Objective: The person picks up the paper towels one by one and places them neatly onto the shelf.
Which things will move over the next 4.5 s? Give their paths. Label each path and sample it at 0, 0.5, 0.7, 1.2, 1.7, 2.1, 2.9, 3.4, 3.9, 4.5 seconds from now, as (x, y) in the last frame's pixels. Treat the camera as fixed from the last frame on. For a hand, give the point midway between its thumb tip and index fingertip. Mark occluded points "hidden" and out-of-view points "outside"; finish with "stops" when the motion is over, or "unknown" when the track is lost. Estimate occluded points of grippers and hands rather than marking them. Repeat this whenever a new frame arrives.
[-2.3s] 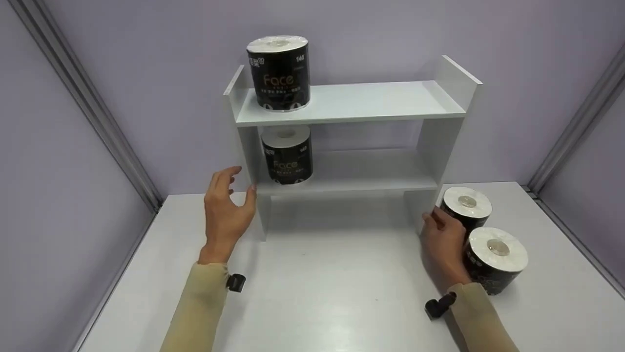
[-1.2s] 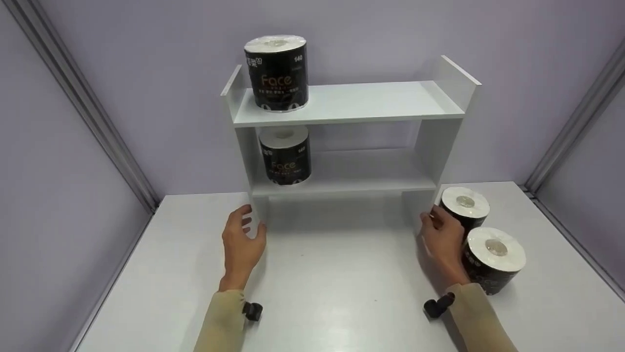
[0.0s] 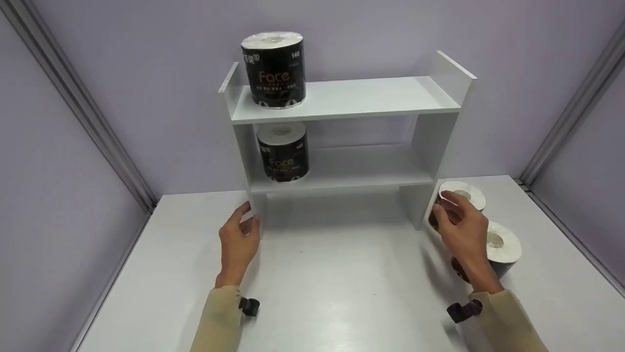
right hand: (437, 198) (451, 205) (461, 209) (476, 217) (488, 225) (491, 230) (491, 242) (489, 248) (480, 248) (479, 250)

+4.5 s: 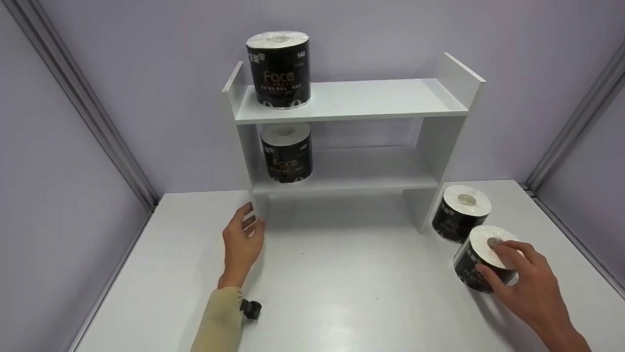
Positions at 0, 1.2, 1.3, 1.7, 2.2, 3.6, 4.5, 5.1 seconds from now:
black-wrapped paper towel roll: (488, 258) (488, 258) (487, 258) (487, 257) (484, 258) (479, 251) (477, 242) (470, 242)
right hand: (483, 256) (485, 257) (485, 257) (486, 256) (484, 257) (478, 250) (477, 242) (472, 243)

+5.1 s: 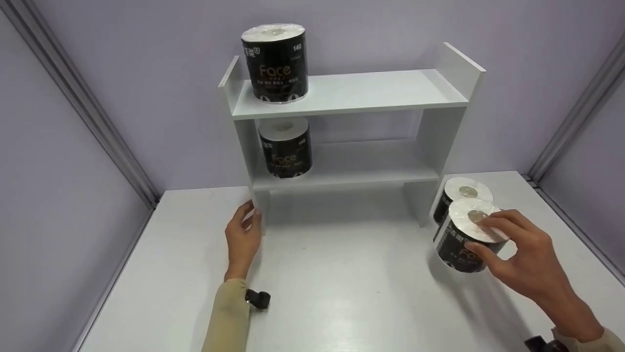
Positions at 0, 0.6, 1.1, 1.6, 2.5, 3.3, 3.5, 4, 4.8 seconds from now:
black-wrapped paper towel roll: (471, 235) (469, 234) (467, 231) (467, 228) (453, 218) (448, 209) (446, 207) (450, 206) (443, 196)
right hand: (473, 235) (471, 234) (469, 231) (469, 229) (454, 219) (448, 209) (448, 207) (452, 207) (444, 199)

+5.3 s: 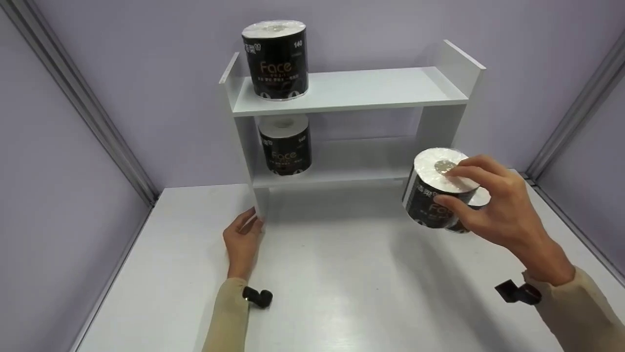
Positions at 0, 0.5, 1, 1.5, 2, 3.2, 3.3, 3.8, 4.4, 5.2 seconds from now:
black-wrapped paper towel roll: (439, 188) (439, 182) (435, 177) (431, 174) (424, 172) (414, 167) (414, 166) (414, 163) (413, 160) (408, 156)
right hand: (441, 189) (442, 182) (437, 178) (434, 174) (426, 171) (414, 164) (413, 164) (415, 160) (412, 156) (408, 151)

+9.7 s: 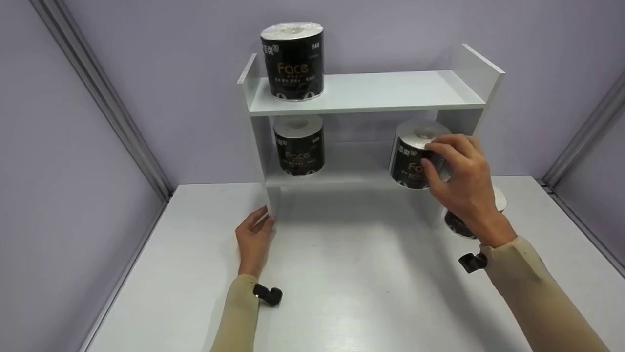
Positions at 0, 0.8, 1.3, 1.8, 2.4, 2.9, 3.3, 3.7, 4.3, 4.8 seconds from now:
black-wrapped paper towel roll: (421, 154) (420, 154) (419, 153) (418, 150) (418, 149) (417, 148) (417, 146) stops

